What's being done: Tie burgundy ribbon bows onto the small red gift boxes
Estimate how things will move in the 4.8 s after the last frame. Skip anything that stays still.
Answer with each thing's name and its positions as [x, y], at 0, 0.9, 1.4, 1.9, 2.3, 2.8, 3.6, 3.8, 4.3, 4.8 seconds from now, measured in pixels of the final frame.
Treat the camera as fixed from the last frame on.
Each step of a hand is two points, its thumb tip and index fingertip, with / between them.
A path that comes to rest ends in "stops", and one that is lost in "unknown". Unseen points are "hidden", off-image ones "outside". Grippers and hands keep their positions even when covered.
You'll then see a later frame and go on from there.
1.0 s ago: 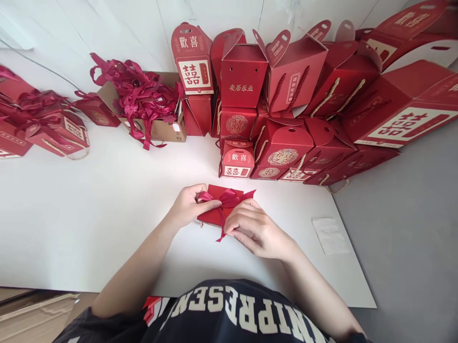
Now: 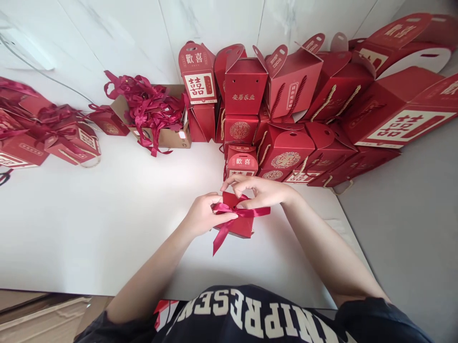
burgundy satin ribbon: [233, 212] [236, 212] [235, 210] [234, 208] [234, 208] [235, 208] [238, 202] [238, 202] [238, 203] [236, 205]
left hand: [237, 215]/[223, 215] [239, 217]/[218, 215] [239, 221]/[221, 217] [234, 220]/[219, 215] [227, 207]/[217, 214] [224, 200]/[211, 211] [225, 198]/[215, 212] [235, 205]/[217, 210] [236, 207]/[220, 210] [236, 213]/[225, 210]
right hand: [239, 208]/[249, 205] [250, 202]/[253, 210] [239, 196]/[245, 205] [242, 197]/[246, 205] [262, 189]/[255, 188] [260, 203]/[258, 196] [234, 231]/[223, 229] [236, 234]/[228, 235] [243, 245]/[237, 244] [252, 207]/[243, 194]

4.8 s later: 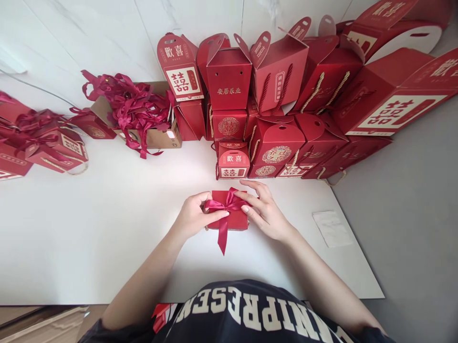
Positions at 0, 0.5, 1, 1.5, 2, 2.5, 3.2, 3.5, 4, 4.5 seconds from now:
left hand: [228, 213]/[217, 211] [228, 214]/[218, 210] [224, 204]/[217, 212] [221, 204]/[209, 216] [215, 200]/[207, 214] [218, 201]/[208, 212] [209, 199]/[205, 210] [212, 200]/[205, 210] [216, 197]/[203, 206] [227, 212]/[207, 210]
right hand: [244, 206]/[235, 193] [247, 201]/[236, 188] [247, 201]/[241, 198] [231, 206]/[229, 206] [258, 186]/[253, 179] [258, 202]/[256, 193] [261, 196]/[254, 193] [236, 234]/[224, 225] [235, 253]/[231, 255] [240, 215]/[234, 198]

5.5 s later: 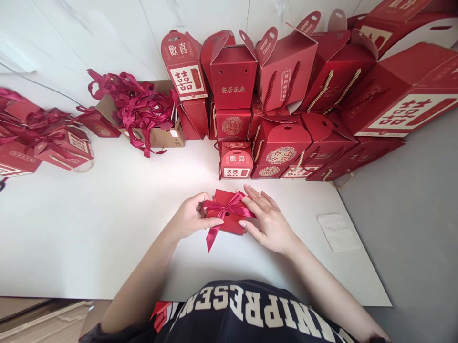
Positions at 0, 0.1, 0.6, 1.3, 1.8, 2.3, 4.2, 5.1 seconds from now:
small red gift box: [228, 212] [228, 212] [228, 218] [210, 242] [202, 240] hidden [28, 200] [28, 200]
burgundy satin ribbon: [226, 209] [226, 210] [228, 224] [213, 255] [200, 250] hidden [5, 185] [5, 185]
burgundy satin ribbon: hidden hidden hidden hidden hidden hidden [126, 128] [129, 113]
left hand: [223, 221]/[208, 213] [223, 221]/[209, 213] [212, 215]/[210, 200] [192, 246]/[190, 204] [194, 250]/[194, 204] unknown
right hand: [241, 222]/[239, 198] [240, 222]/[239, 199] [246, 222]/[241, 202] [254, 205]/[251, 189] [256, 203]/[256, 188] [259, 201]/[258, 185] [254, 206]/[250, 206] [249, 210]/[244, 209]

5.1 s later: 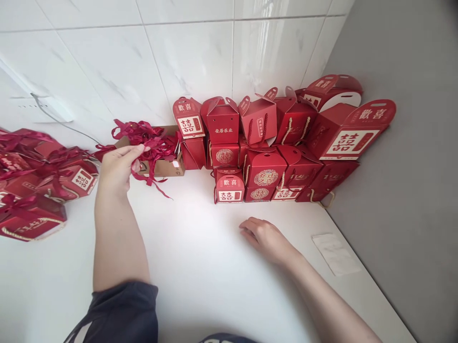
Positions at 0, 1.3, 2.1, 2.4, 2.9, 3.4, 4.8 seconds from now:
burgundy satin ribbon: [148, 148] [255, 228] [263, 220] [264, 219] [257, 223] [256, 218] [271, 221]
left hand: [146, 149]/[147, 149] [238, 214]/[240, 223] [254, 239]/[263, 238] [256, 227]/[248, 206] [256, 215]/[263, 210] [256, 221]/[259, 202] [235, 274]/[237, 261]
right hand: [245, 231]/[241, 232] [258, 245]/[248, 256] [292, 188]/[272, 186] [279, 207]/[260, 214] [258, 223]/[252, 237] [259, 205]/[268, 228] [301, 169]/[293, 181]

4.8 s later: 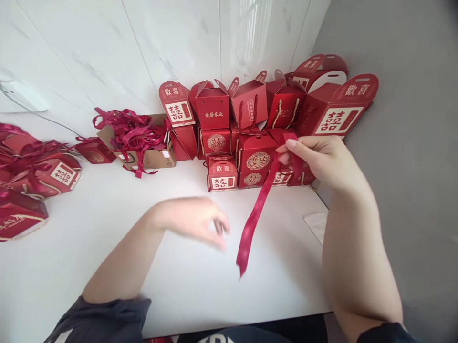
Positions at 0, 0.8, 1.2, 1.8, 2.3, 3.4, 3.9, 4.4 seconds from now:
burgundy satin ribbon: [262, 198] [295, 194] [269, 208] [260, 219] [261, 228] [238, 222] [236, 223] [237, 227]
small red gift box with rounded flaps: [222, 174] [222, 174] [214, 205] [213, 216] [214, 216] [213, 214] [206, 217] [208, 217]
left hand: [228, 251]/[230, 240] [208, 175]/[213, 166] [212, 208]/[217, 195] [221, 193]/[222, 195] [215, 197]/[222, 205] [205, 206]/[205, 209] [189, 203]/[196, 204] [191, 207]/[195, 214]
right hand: [289, 142]/[282, 158] [330, 151]/[321, 134] [262, 173]/[261, 191] [241, 195]/[251, 215] [238, 206]/[250, 223] [220, 185]/[213, 197] [208, 190]/[210, 210] [206, 194]/[208, 214]

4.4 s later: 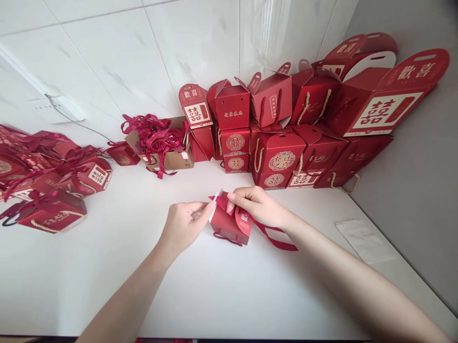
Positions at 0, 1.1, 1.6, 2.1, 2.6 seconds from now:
burgundy satin ribbon: [263, 232] [258, 225] [245, 214] [243, 211] [242, 213]
left hand: [213, 207]/[216, 215] [231, 219]/[223, 205] [226, 210]/[206, 209] [211, 213]/[211, 217] [212, 217]/[202, 229]
right hand: [229, 195]/[231, 216] [253, 218]/[259, 220] [256, 218]/[250, 218] [267, 215]/[264, 220] [276, 217]/[271, 223]

